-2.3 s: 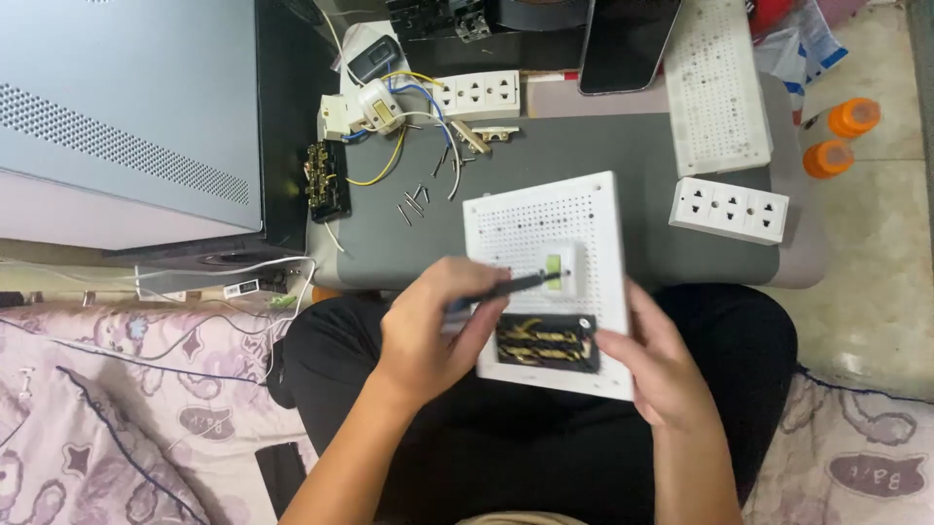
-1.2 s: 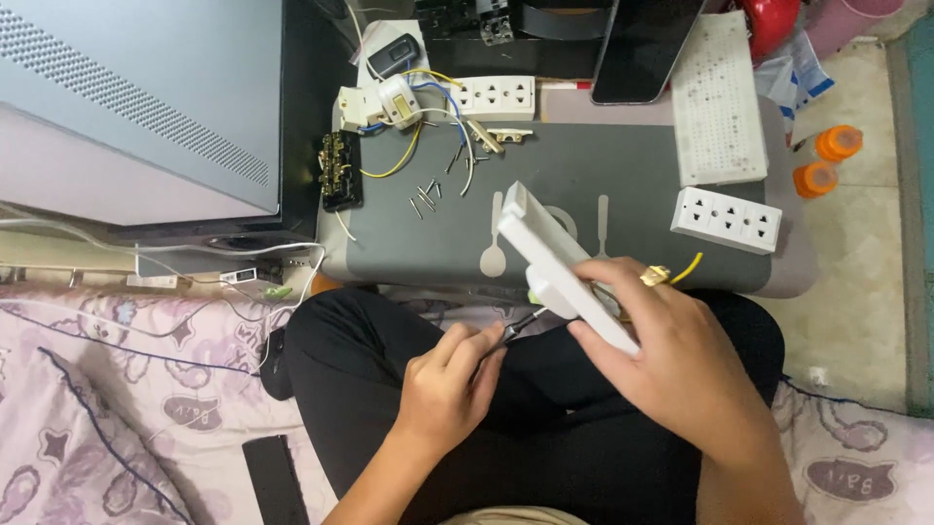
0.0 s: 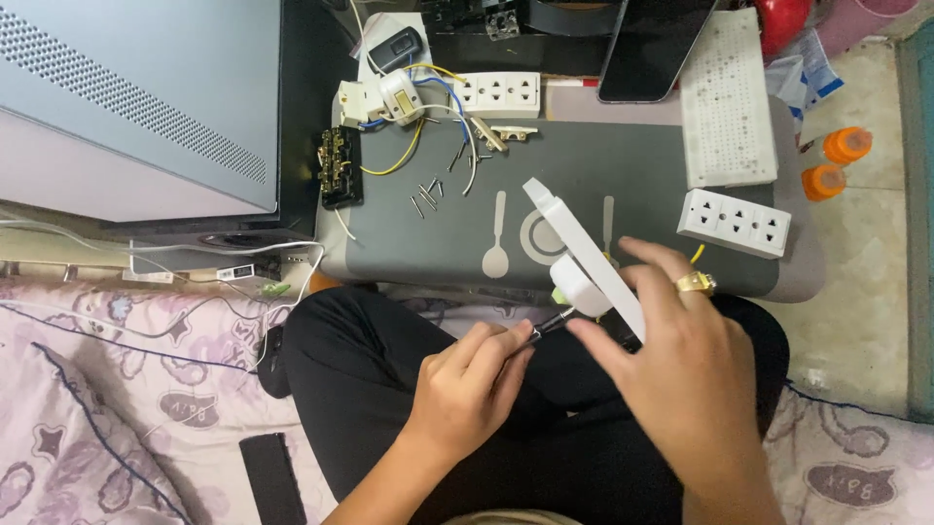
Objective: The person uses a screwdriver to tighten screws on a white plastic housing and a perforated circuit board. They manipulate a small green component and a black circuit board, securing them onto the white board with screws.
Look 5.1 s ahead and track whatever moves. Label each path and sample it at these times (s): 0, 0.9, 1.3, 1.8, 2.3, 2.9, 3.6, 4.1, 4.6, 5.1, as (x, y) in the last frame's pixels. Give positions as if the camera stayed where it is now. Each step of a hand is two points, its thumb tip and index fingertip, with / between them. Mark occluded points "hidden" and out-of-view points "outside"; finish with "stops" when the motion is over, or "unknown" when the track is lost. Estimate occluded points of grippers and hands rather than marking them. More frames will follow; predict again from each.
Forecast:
white perforated board with black socket base: (588, 261) (587, 257) (582, 257) (573, 264) (571, 264) (570, 269) stops
small white switch with green rocker: (576, 286) (579, 281) (574, 285) (568, 294) (569, 295) (569, 298) (572, 300) stops
thin black screwdriver with blue cap: (531, 335) (536, 330) (528, 342) (525, 347) (525, 349) (522, 354) (536, 349) (527, 364) (530, 364) (538, 354)
left hand: (524, 346)/(522, 331) (527, 338)/(525, 331) (530, 351)/(525, 335) (529, 356)/(524, 351) (528, 356)/(517, 350) (531, 361)/(524, 340) (534, 350)/(523, 355) (540, 372)/(534, 359) (548, 374)/(534, 350) (543, 361)/(541, 357)
right hand: (577, 327)/(625, 293) (579, 305)/(629, 299) (578, 308)/(624, 302) (573, 316)/(616, 304) (574, 320)/(616, 304) (579, 322)/(616, 304) (582, 325)/(617, 303) (580, 327)/(618, 309) (584, 329)/(623, 305) (587, 324)/(620, 304)

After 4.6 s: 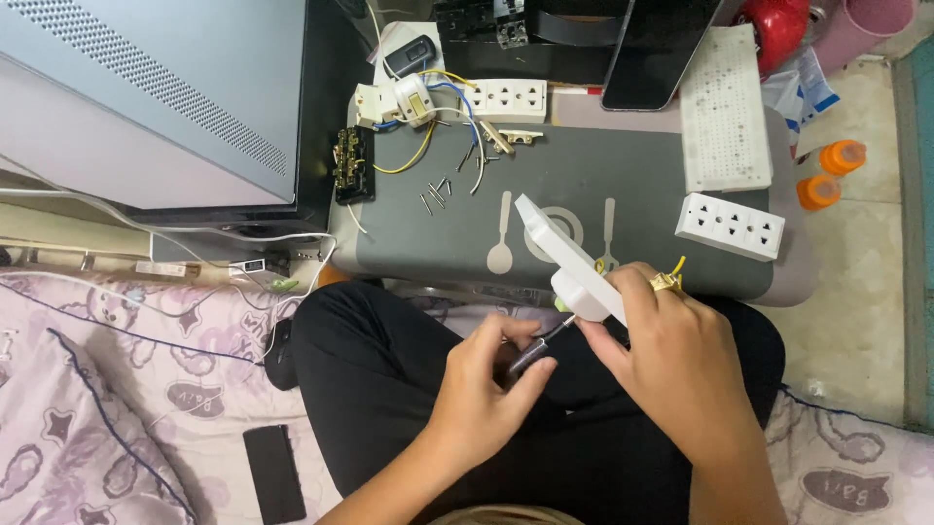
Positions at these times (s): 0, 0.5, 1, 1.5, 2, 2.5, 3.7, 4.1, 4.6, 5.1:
white perforated board with black socket base: (576, 267) (577, 268) (580, 265) (579, 266) (582, 265) (586, 264) (566, 255) (568, 253) (551, 261) (554, 259)
small white switch with green rocker: (576, 296) (577, 296) (577, 294) (577, 293) (581, 294) (586, 295) (599, 231) (599, 234) (576, 238) (578, 238)
thin black screwdriver with blue cap: (533, 351) (540, 343) (540, 342) (544, 340) (546, 341) (554, 334) (385, 220) (392, 223) stops
large yellow and black screwdriver: hidden hidden hidden hidden hidden hidden hidden hidden (265, 414) (604, 174)
left hand: (550, 362)/(536, 339) (545, 351)/(544, 347) (544, 351)/(537, 344) (547, 350)/(545, 343) (548, 347)/(538, 349) (547, 344)/(534, 354) (394, 248)/(405, 232) (316, 422)/(301, 393) (279, 413)/(264, 398) (563, 148)/(588, 110)
right hand: (585, 321)/(622, 297) (588, 316)/(619, 296) (584, 316)/(619, 299) (585, 318)/(621, 299) (590, 318)/(624, 298) (593, 321)/(639, 309) (590, 248)/(645, 222) (592, 264)/(613, 213) (570, 267)/(581, 216) (575, 265)/(576, 213)

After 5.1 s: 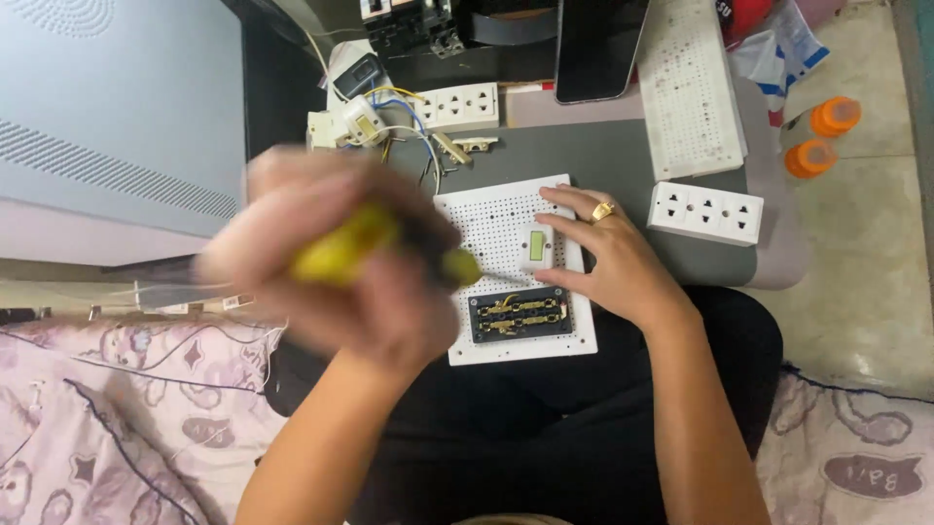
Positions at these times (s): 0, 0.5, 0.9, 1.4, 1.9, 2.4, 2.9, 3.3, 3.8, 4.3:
white perforated board with black socket base: (515, 270) (515, 266) (516, 267) (516, 296) (512, 247) (505, 261) (497, 256) (501, 253) (523, 278) (510, 262)
large yellow and black screwdriver: (401, 252) (495, 146) (550, 134) (522, 205) (546, 184) (536, 175) (551, 143) (537, 174) (544, 156) (553, 204)
left hand: (360, 226)/(349, 195) (511, 130)/(511, 92) (555, 153)/(582, 85) (585, 236)/(552, 145) (617, 192)/(562, 107) (566, 212)/(530, 122) (563, 185)/(560, 109) (600, 193)/(555, 111) (537, 174)/(566, 92) (607, 208)/(575, 133)
right hand: (536, 275)/(533, 220) (538, 277)/(529, 212) (536, 277)/(530, 216) (547, 274)/(540, 224) (537, 276)/(539, 197) (546, 279)/(536, 221) (537, 278)/(546, 239) (539, 276)/(537, 204) (539, 279)/(543, 227) (545, 279)/(541, 200)

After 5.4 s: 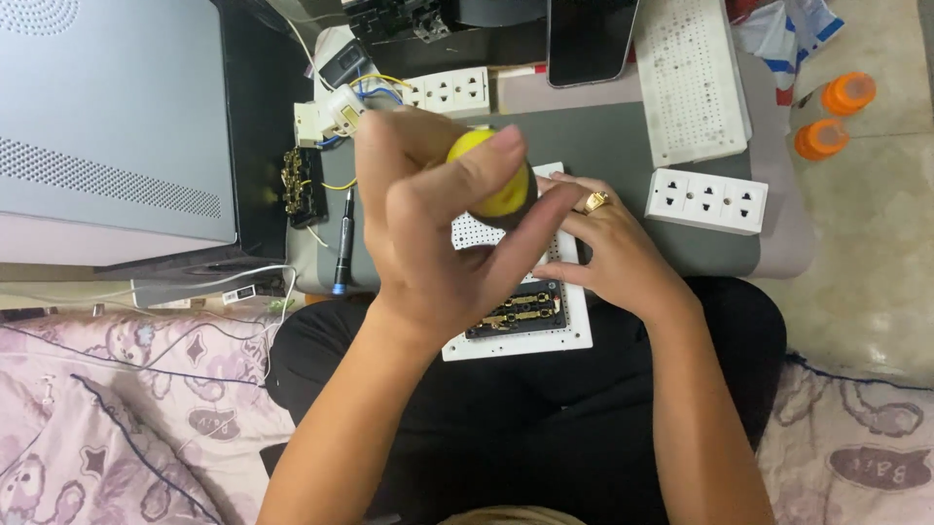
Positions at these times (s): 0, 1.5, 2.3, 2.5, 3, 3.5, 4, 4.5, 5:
white perforated board with black socket base: (496, 244) (510, 254) (522, 275) (522, 274) (528, 274) (524, 273) (527, 273) (498, 239) (488, 249)
large yellow and black screwdriver: (493, 182) (524, 196) (531, 162) (504, 181) (529, 167) (491, 154) (522, 151) (528, 163) (553, 159)
left hand: (572, 178)/(499, 144) (597, 216)/(594, 126) (541, 170)/(586, 58) (603, 187)/(565, 114) (528, 176)/(572, 70) (580, 156)/(567, 81) (524, 167)/(563, 55) (594, 176)/(540, 106) (553, 192)/(563, 93)
right hand: (531, 273)/(526, 210) (539, 266)/(540, 233) (531, 274)/(525, 214) (532, 271)/(529, 211) (533, 272)/(536, 217) (533, 270)/(536, 226) (535, 271)/(529, 214) stops

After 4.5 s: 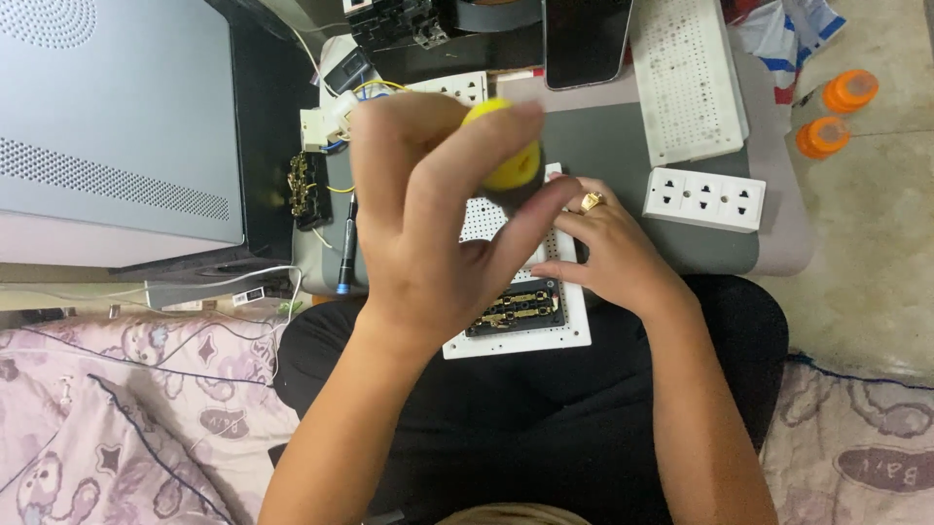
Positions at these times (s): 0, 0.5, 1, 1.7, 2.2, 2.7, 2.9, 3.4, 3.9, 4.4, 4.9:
white perforated board with black socket base: (496, 241) (486, 250) (503, 264) (486, 276) (499, 270) (507, 267) (504, 268) (504, 269) (508, 268) (502, 259) (507, 250)
small white switch with green rocker: (528, 245) (526, 245) (524, 246) (523, 251) (549, 241) (557, 239) (550, 241) (546, 246) (554, 242) (533, 235) (534, 230)
large yellow and black screwdriver: (508, 163) (530, 159) (415, 188) (414, 348) (419, 339) (420, 337) (421, 336) (425, 338) (422, 336) (419, 327) (351, 233)
left hand: (573, 175)/(515, 109) (532, 190)/(536, 97) (475, 213)/(378, 123) (445, 349)/(427, 313) (446, 342)/(433, 306) (446, 337)/(430, 303) (448, 337)/(431, 303) (452, 339)/(436, 305) (449, 336)/(432, 302) (443, 323)/(428, 289) (366, 236)/(307, 183)
right hand: (532, 273)/(531, 224) (530, 275)/(526, 221) (532, 252)/(533, 231) (550, 243)/(547, 243) (582, 242)/(580, 245) (572, 238)/(585, 194) (574, 230)/(588, 230) (571, 243)/(582, 244) (577, 253)/(584, 239) (539, 257)/(535, 212) (530, 253)/(534, 211)

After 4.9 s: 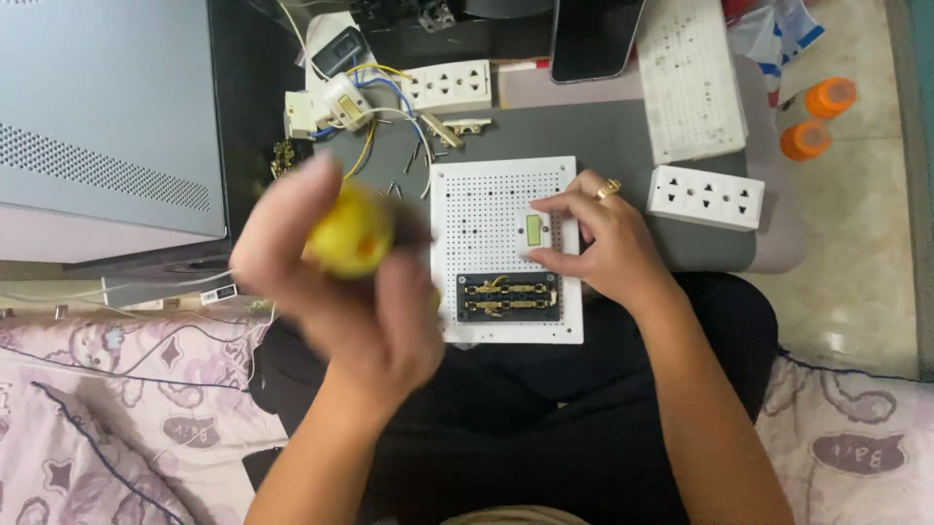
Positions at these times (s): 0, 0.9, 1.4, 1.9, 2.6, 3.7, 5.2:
white perforated board with black socket base: (506, 251) (506, 251) (506, 252) (506, 254) (505, 255) (507, 286) (508, 284)
large yellow and black screwdriver: (368, 239) (445, 119) (519, 124) (512, 158) (505, 142) (534, 202) (556, 197)
left hand: (380, 241)/(323, 183) (464, 127)/(396, 60) (525, 158)/(495, 41) (543, 187)/(491, 94) (525, 173)/(475, 57) (532, 252)/(541, 214) (544, 233)/(543, 206)
right hand: (531, 254)/(535, 210) (526, 259)/(533, 213) (526, 256)/(534, 213) (528, 258)/(535, 213) (526, 258)/(533, 214) (531, 259)/(550, 218) (521, 268)/(556, 228)

